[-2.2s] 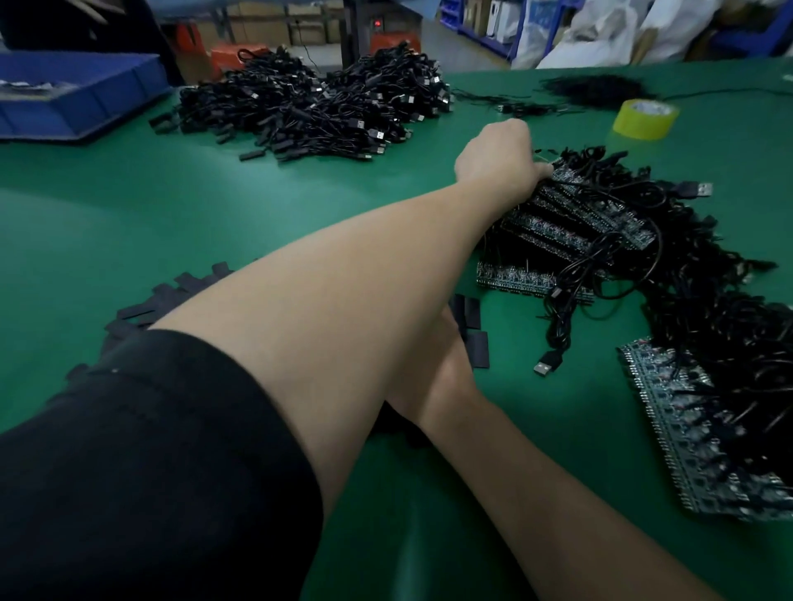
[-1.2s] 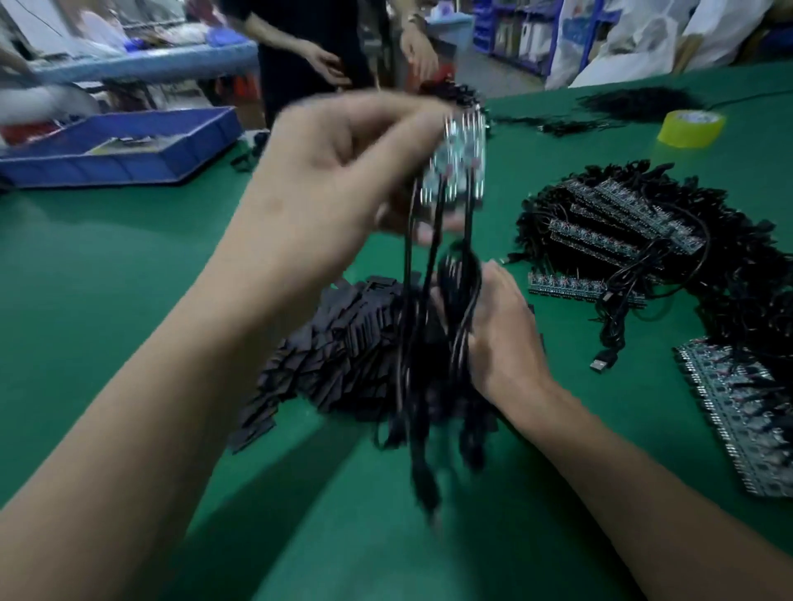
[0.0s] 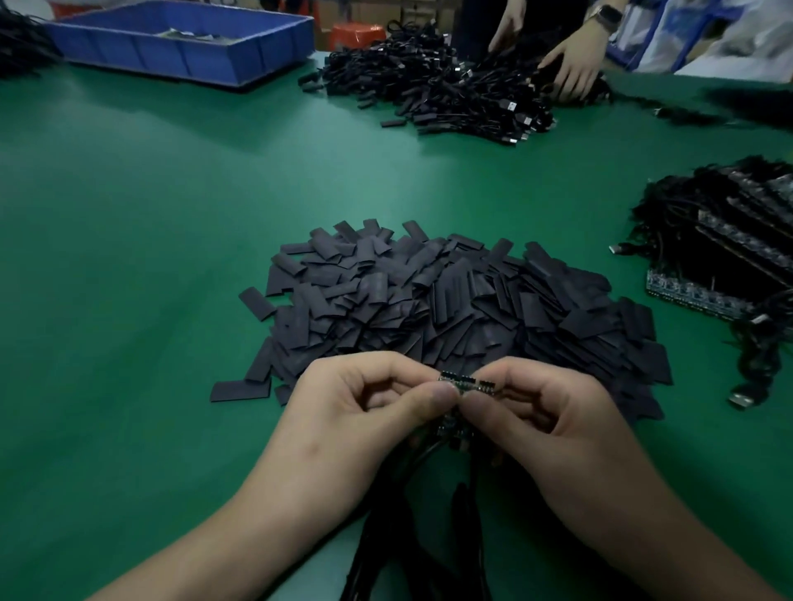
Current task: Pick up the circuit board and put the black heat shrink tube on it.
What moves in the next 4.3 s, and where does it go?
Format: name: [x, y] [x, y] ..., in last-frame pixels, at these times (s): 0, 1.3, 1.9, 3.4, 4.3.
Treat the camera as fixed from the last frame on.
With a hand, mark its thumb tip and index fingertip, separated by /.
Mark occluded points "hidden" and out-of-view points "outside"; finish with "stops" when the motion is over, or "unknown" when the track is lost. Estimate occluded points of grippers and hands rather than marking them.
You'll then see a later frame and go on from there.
small circuit board with black USB cable: [483, 388] [529, 358] [545, 318] [491, 404] [486, 421]
small circuit board with black USB cable: [449, 380] hidden [469, 408] stops
black heat shrink tube: hidden hidden hidden [451, 397] [453, 418]
left hand: [456, 401]/[458, 401] [417, 286]/[403, 271] [384, 288]/[399, 277] [454, 404]/[460, 373] [469, 430]/[471, 394]
right hand: [464, 401]/[449, 404] [506, 386]/[459, 405] [535, 335]/[537, 371] [502, 405]/[522, 448] [489, 424]/[493, 444]

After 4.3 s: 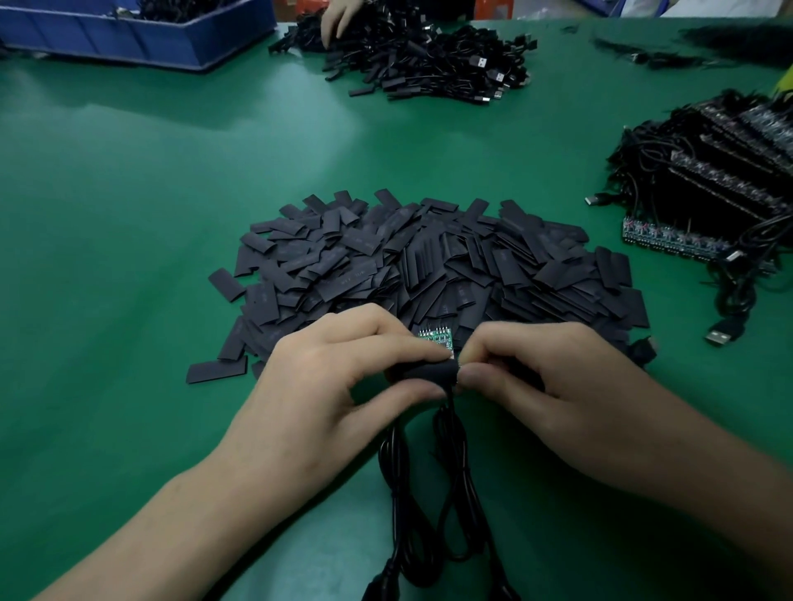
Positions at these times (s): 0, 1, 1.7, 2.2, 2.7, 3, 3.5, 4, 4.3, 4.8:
small circuit board with black USB cable: [456, 372] [448, 337] [439, 331] [416, 336] [407, 296] [485, 137] [395, 173] stops
black heat shrink tube: [424, 373] [411, 346] [411, 317] [400, 316] [388, 292] [463, 135] [384, 170] stops
left hand: [439, 383]/[441, 348] [427, 348]/[429, 321] [411, 326]/[396, 272] [426, 337]/[389, 255] [404, 312]/[373, 248] [440, 356]/[419, 340] [438, 364]/[417, 342] [435, 349]/[414, 386] [427, 349]/[415, 345] [422, 356]/[429, 320]
right hand: [457, 374]/[465, 394] [462, 336]/[468, 335] [452, 342]/[451, 345] [449, 360]/[439, 353] [469, 330]/[471, 337] [525, 161]/[524, 166] [428, 160]/[424, 154] [432, 343]/[462, 365] [435, 354]/[442, 366] [434, 352]/[435, 349]

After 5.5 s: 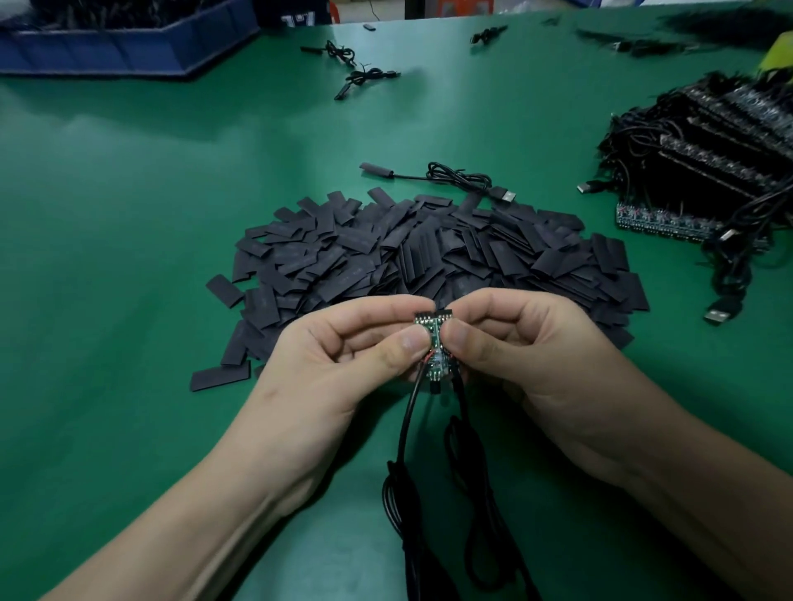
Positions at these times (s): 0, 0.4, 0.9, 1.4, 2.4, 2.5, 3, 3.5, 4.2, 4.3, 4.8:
small circuit board with black USB cable: [426, 341] [415, 329] [421, 329] [488, 253] [485, 305] [488, 298] [548, 230] [453, 319] [455, 332] [457, 331] [450, 343]
small circuit board with black USB cable: [444, 341] [472, 329] [497, 392] stops
black heat shrink tube: hidden hidden hidden hidden [409, 347] [406, 338] [398, 313] [405, 318] [414, 335] [416, 336] [409, 345]
left hand: [426, 344]/[437, 304] [410, 337]/[422, 295] [404, 308]/[409, 291] [348, 301]/[362, 273] [442, 362]/[437, 321] [430, 347]/[434, 323] [406, 318]/[427, 293] [414, 329]/[425, 293] [423, 347]/[433, 310] [428, 354]/[436, 311] [429, 357]/[427, 321]
right hand: [449, 341]/[431, 332] [466, 316]/[455, 327] [416, 359]/[411, 376] [511, 270]/[503, 318] [451, 329]/[445, 362] [446, 298]/[440, 354] [560, 231]/[578, 287] [470, 318]/[478, 370] [463, 323]/[467, 367] [458, 320]/[475, 370] [452, 329]/[466, 379]

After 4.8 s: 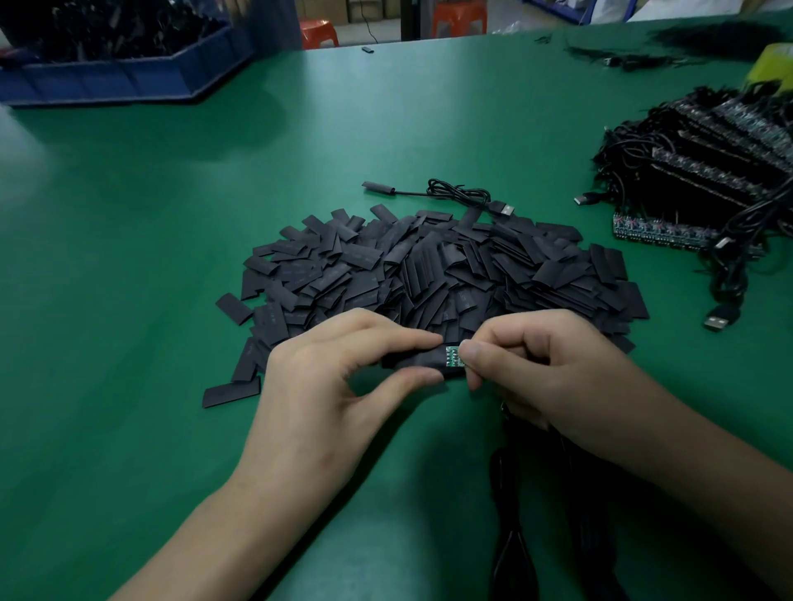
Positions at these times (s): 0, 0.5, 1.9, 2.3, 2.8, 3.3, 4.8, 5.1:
small circuit board with black USB cable: [455, 357] [453, 365] [446, 348] [435, 333] [426, 331] [413, 317] [380, 194] [386, 194]
black heat shrink tube: [415, 359] [420, 367] [415, 350] [420, 319] [416, 317] [403, 304] [367, 192] [373, 192]
left hand: [435, 371]/[433, 336] [442, 378]/[439, 346] [429, 355]/[429, 325] [442, 354]/[405, 284] [435, 345]/[394, 271] [418, 333]/[379, 270] [512, 438]/[511, 366] [513, 445]/[487, 375]
right hand: [456, 343]/[472, 391] [458, 359]/[470, 403] [454, 357]/[459, 368] [448, 348]/[457, 362] [450, 363]/[440, 368] [436, 383]/[433, 380] [461, 163]/[437, 167] [503, 300]/[491, 317]

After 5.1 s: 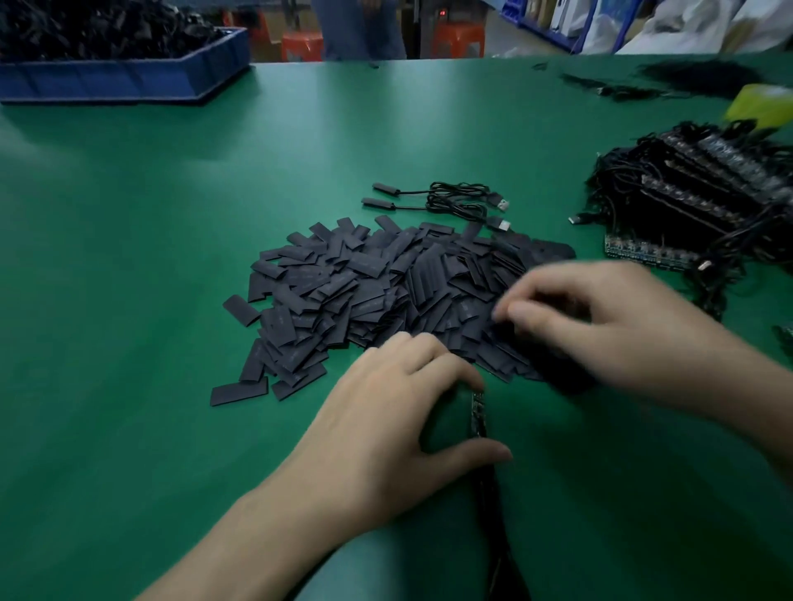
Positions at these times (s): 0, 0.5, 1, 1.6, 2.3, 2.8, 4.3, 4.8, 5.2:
small circuit board with black USB cable: [478, 413] [449, 373] [525, 312] [476, 349] [498, 331] [490, 340] [484, 376] [480, 387] [484, 363]
black heat shrink tube: hidden hidden hidden hidden [427, 356] [443, 359] [444, 375] [455, 384] [446, 363]
left hand: [515, 447]/[489, 381] [465, 387]/[449, 363] [335, 304]/[322, 274] [354, 313]/[347, 292] [448, 364]/[464, 348] [463, 372]/[451, 340] [460, 389]/[456, 354] [475, 399]/[478, 367] [460, 380]/[461, 345]
right hand: [508, 310]/[495, 326] [459, 402]/[459, 409] [536, 329]/[535, 352] [495, 358]/[501, 382] [491, 355]/[492, 379] [498, 338]/[488, 384] [492, 368]/[513, 419] [484, 379]/[492, 416] [500, 370]/[507, 368]

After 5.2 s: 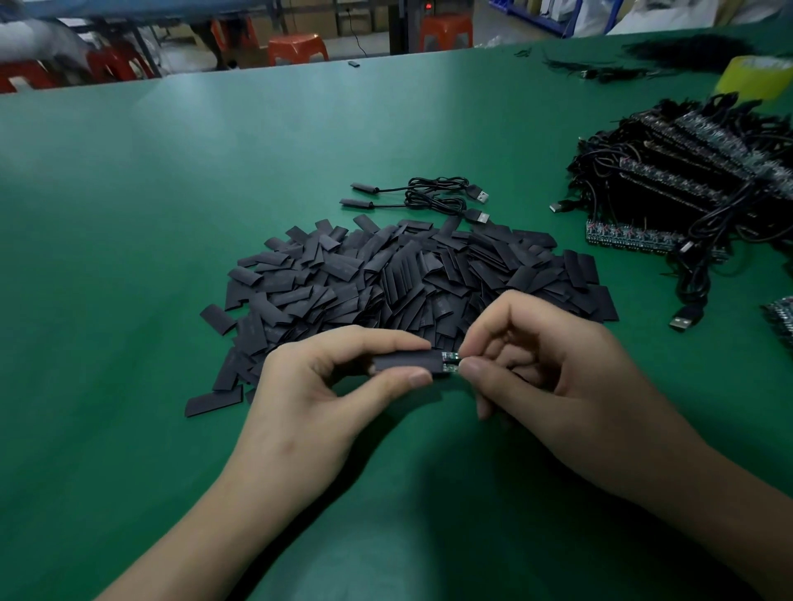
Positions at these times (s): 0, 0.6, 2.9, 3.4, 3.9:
black heat shrink tube: [409, 362] [416, 370] hidden hidden [421, 350]
left hand: [422, 379]/[425, 343] [431, 384]/[436, 356] unknown

